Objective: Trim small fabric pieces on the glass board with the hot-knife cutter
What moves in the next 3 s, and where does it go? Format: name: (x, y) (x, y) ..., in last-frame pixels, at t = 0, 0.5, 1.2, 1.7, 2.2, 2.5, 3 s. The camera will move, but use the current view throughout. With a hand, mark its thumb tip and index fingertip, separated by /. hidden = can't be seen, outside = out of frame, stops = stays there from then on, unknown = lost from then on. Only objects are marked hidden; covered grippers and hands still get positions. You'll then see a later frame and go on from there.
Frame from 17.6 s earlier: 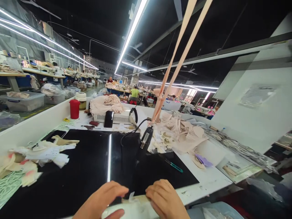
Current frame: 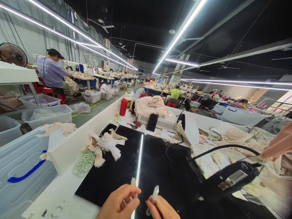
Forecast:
small bundle of cream fabric pieces: (133, 186) (132, 188) (133, 192) (134, 193) stops
left hand: (138, 202)/(141, 196) (152, 207)/outside (133, 198)/(137, 193) (133, 203)/(136, 192) stops

